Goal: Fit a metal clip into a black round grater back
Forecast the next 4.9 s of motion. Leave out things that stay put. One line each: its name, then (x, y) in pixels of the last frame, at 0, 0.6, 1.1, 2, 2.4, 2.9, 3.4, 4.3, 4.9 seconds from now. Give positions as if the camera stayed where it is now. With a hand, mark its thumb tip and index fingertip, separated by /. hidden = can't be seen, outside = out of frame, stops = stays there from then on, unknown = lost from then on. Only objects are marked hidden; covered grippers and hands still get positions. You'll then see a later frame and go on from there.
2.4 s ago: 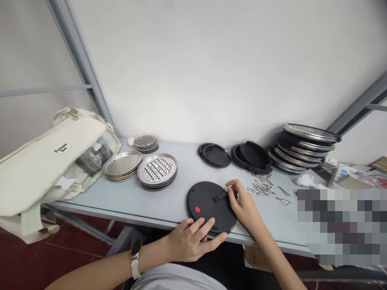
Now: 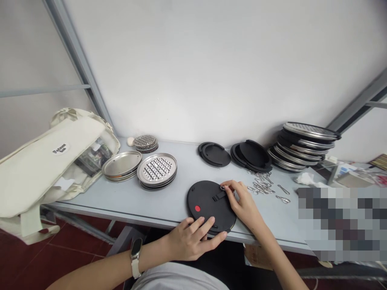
right hand: (226, 187)/(221, 188) (227, 187)/(223, 190) (228, 185)/(227, 186) (227, 186)/(230, 195) (226, 185)/(228, 193) (226, 186)/(223, 189) (225, 186)/(225, 191) stops

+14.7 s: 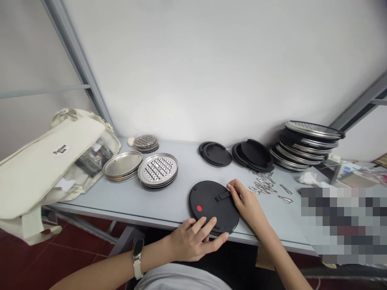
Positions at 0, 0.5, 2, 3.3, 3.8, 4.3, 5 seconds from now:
left hand: (206, 235)/(227, 235) (210, 238)/(226, 236) stops

